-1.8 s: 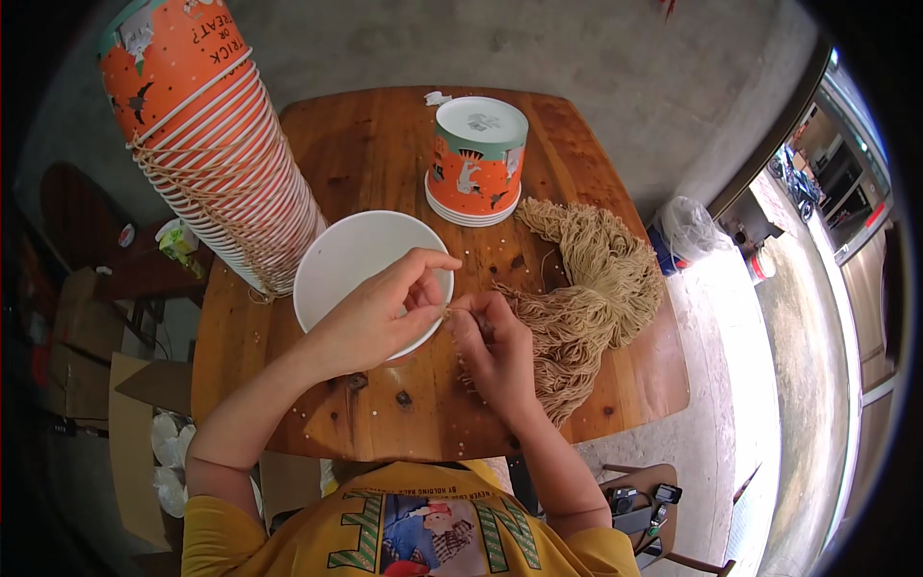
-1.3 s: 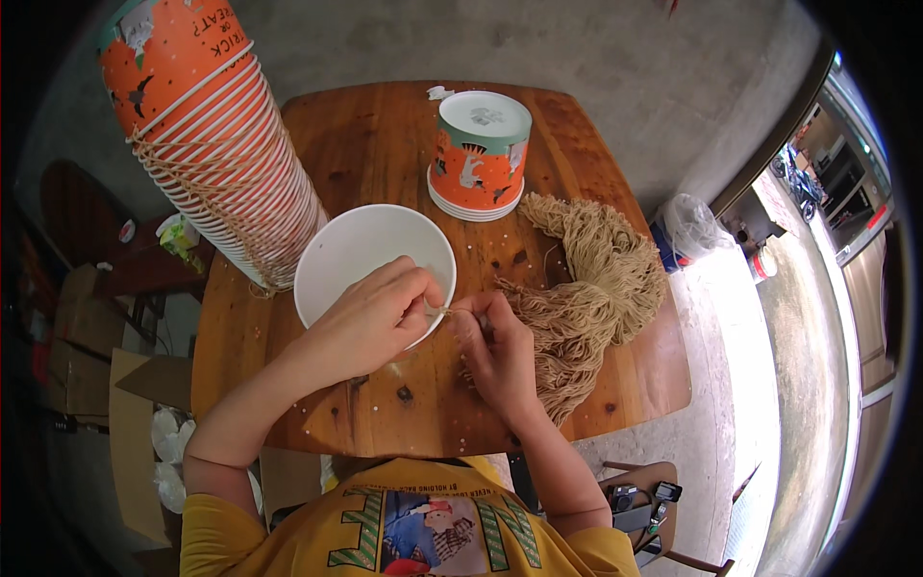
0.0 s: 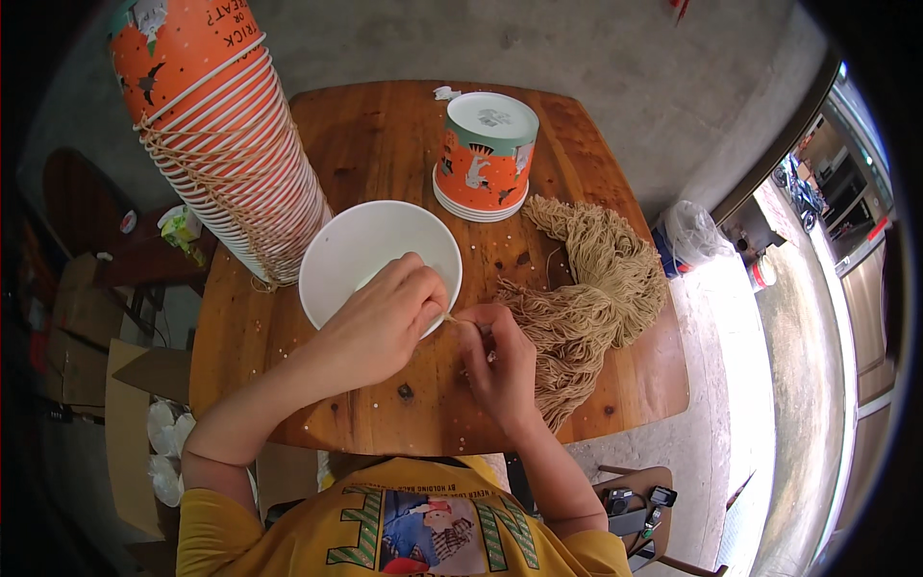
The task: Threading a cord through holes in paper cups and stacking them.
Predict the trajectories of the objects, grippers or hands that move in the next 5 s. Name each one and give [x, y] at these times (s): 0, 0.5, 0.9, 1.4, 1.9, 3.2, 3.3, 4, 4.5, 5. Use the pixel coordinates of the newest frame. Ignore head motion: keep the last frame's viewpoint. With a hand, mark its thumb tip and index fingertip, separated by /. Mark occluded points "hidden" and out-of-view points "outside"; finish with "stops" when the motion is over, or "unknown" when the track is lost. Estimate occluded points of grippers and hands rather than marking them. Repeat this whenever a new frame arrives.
orange paper cup with white inside: [379, 271] [383, 270] [382, 270] [382, 269] [380, 269] [403, 258] [404, 258] [409, 255] [413, 252] [413, 248]
single tan twine cord: [451, 319] [460, 319] [456, 318] [454, 319] [449, 328] [389, 379] [388, 379] [386, 377] [387, 373] [374, 384]
left hand: [429, 309]/[431, 304] [441, 307]/[434, 307] [441, 308]/[434, 303] [434, 301]/[430, 298] [427, 314]/[430, 298] [382, 320]/[397, 331] [380, 317]/[396, 327] [375, 309]/[390, 317] [450, 368]/[455, 344] [428, 319]/[418, 282]
right hand: [462, 326]/[466, 320] [447, 325]/[463, 306] [453, 323]/[466, 316] [464, 333]/[475, 327] [451, 350]/[459, 344] [399, 421]/[399, 415] [399, 424]/[399, 418] [402, 429]/[401, 425] [396, 442]/[404, 420] [408, 482]/[392, 468]

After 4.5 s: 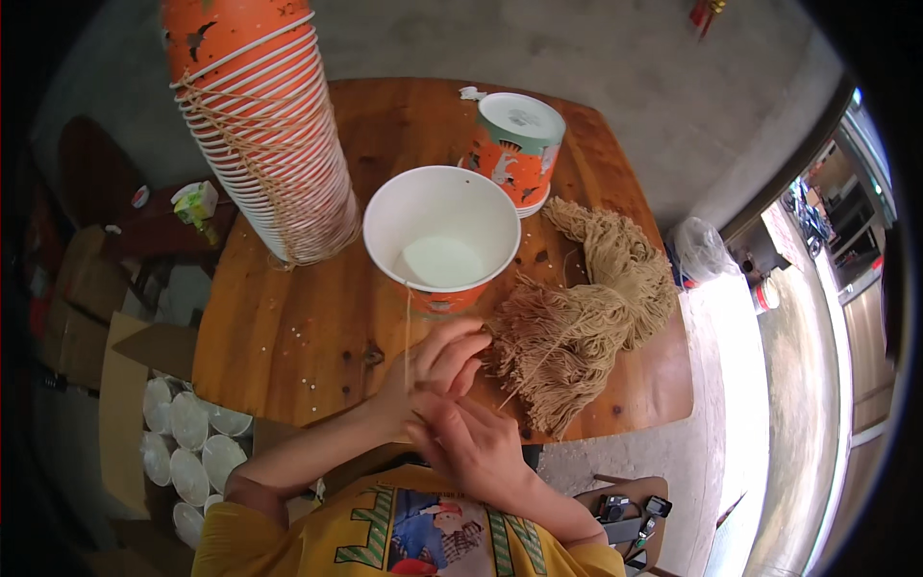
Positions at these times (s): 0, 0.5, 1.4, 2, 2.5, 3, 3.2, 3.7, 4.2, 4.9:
orange paper cup with white inside: [441, 238] [441, 234] [420, 264] stops
single tan twine cord: [408, 353] [402, 359] [469, 260] [475, 266] [475, 261] [481, 264] [481, 264] [479, 265] [466, 262] [465, 260]
left hand: [469, 355]/[477, 330] [453, 304]/[446, 266] [372, 277]/[363, 266] [474, 380]/[489, 365] [458, 376]/[470, 360] [457, 364]/[460, 349] [457, 365]/[460, 351] [450, 369]/[457, 356] [432, 336]/[440, 312] [435, 331]/[445, 307]
right hand: [412, 424]/[423, 402] [427, 463]/[414, 445] [590, 274]/[582, 256] [530, 309]/[522, 293] [481, 376]/[475, 346] [469, 372]/[475, 352] [471, 370]/[476, 357] [482, 368]/[490, 358] [488, 342]/[500, 339] [464, 332]/[481, 326]

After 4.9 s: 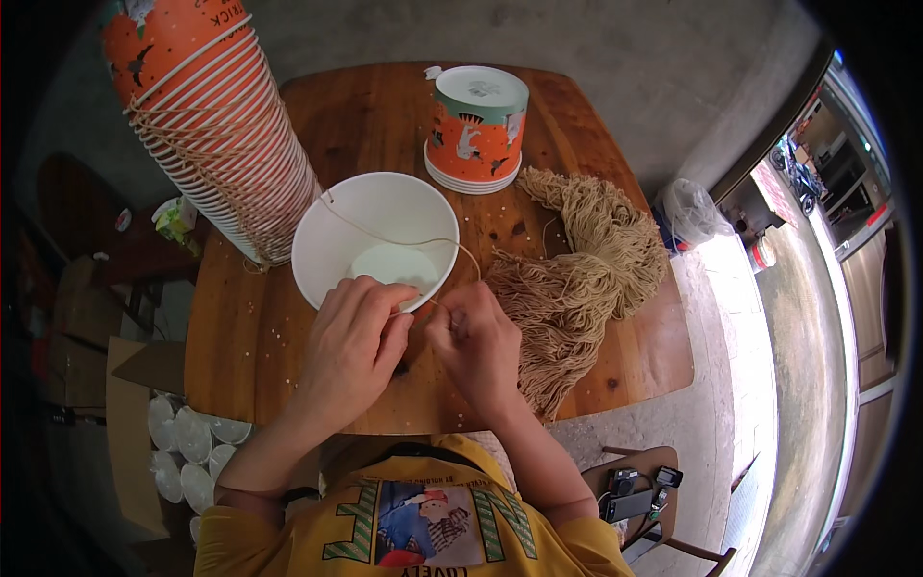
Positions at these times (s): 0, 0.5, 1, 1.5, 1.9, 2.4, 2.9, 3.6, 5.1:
left hand: [401, 318]/[407, 293] [398, 291]/[398, 293] [399, 272]/[393, 272] [429, 265]/[421, 265] [426, 281]/[431, 279] [418, 295]/[427, 277] [408, 275]/[416, 272] [407, 269]/[419, 268] [437, 282]/[440, 279]
right hand: [436, 316]/[452, 308] [419, 309]/[430, 298] [433, 300]/[443, 289] [449, 296]/[458, 288] [454, 292]/[461, 282] [434, 283]/[453, 277] [451, 285]/[466, 273] [428, 311]/[426, 298] [443, 256]/[444, 241]

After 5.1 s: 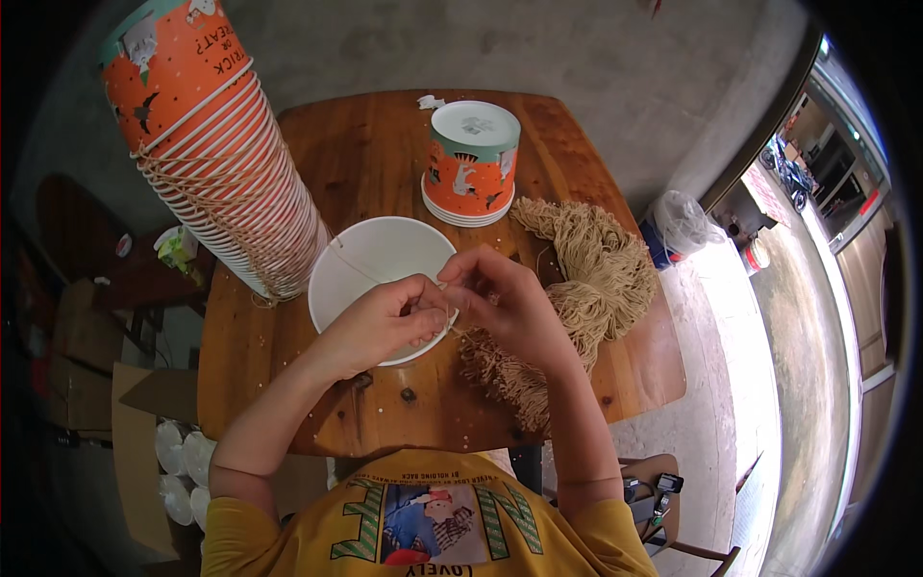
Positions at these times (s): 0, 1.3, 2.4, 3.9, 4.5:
single tan twine cord: [437, 293] [455, 289] [451, 307] [441, 294] [439, 294]
left hand: [442, 318]/[445, 314] [451, 311]/[454, 313] [439, 322]/[445, 305] [426, 308]/[431, 299] [424, 306]/[425, 296]
right hand: [447, 296]/[447, 282] [453, 338]/[462, 323] [465, 327]/[469, 312] [446, 314]/[458, 309] [443, 322]/[453, 309]

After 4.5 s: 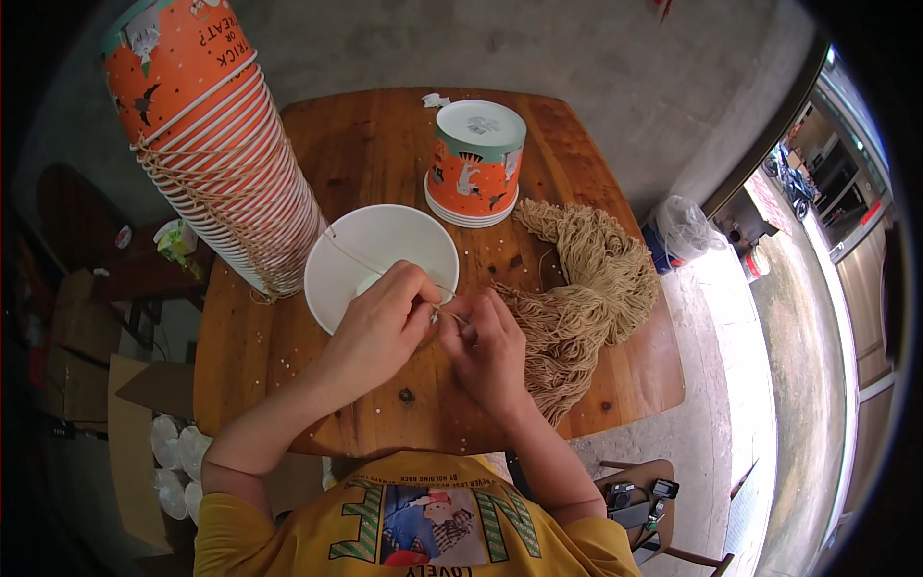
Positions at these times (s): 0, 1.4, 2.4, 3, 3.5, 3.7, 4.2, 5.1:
single tan twine cord: [440, 296] [445, 294] [450, 296] [447, 298] [443, 304] [444, 303] [443, 300] [419, 329]
right hand: [443, 324]/[454, 311] [453, 320]/[461, 310] [451, 319]/[465, 310] [455, 313]/[461, 313] [450, 324]/[455, 323] [448, 327]/[454, 326] [453, 333]/[457, 325] [411, 354]/[415, 349]

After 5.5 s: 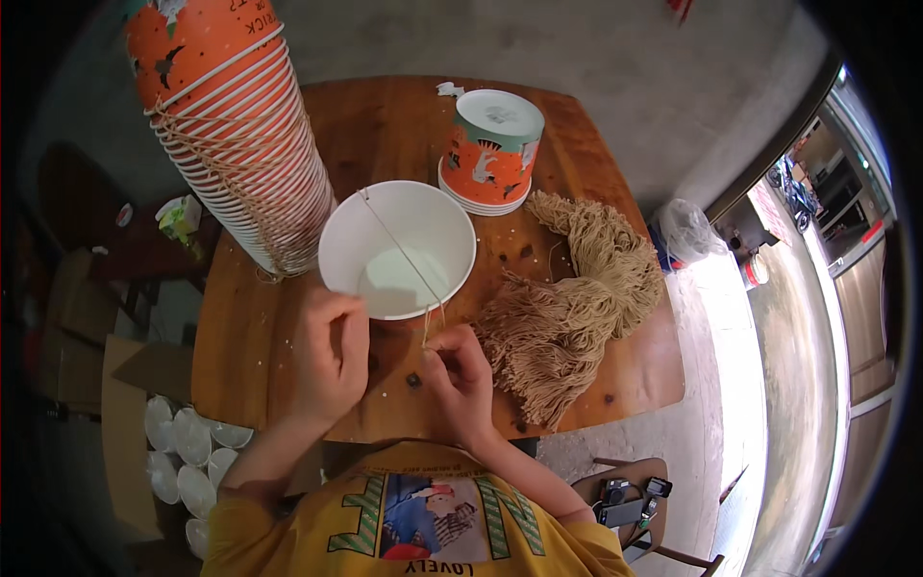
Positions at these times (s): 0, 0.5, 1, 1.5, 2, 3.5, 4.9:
orange paper cup with white inside: [397, 252] [421, 246] [442, 251] [446, 253] [452, 258] [419, 232] [443, 223]
single tan twine cord: [418, 274] [430, 267] [443, 271] [444, 273] [463, 274] [440, 248] [484, 234]
left hand: [364, 317]/[366, 305] [414, 323]/[426, 327] [424, 327]/[432, 329] [416, 313]/[427, 312] [404, 310]/[411, 311] [336, 252]/[327, 250] [334, 316]/[318, 303]
right hand: [419, 356]/[427, 351] [416, 369]/[418, 361] [428, 359]/[441, 342] [429, 360]/[435, 348] [428, 361]/[427, 356] [332, 359]/[315, 342] [500, 273]/[490, 258]

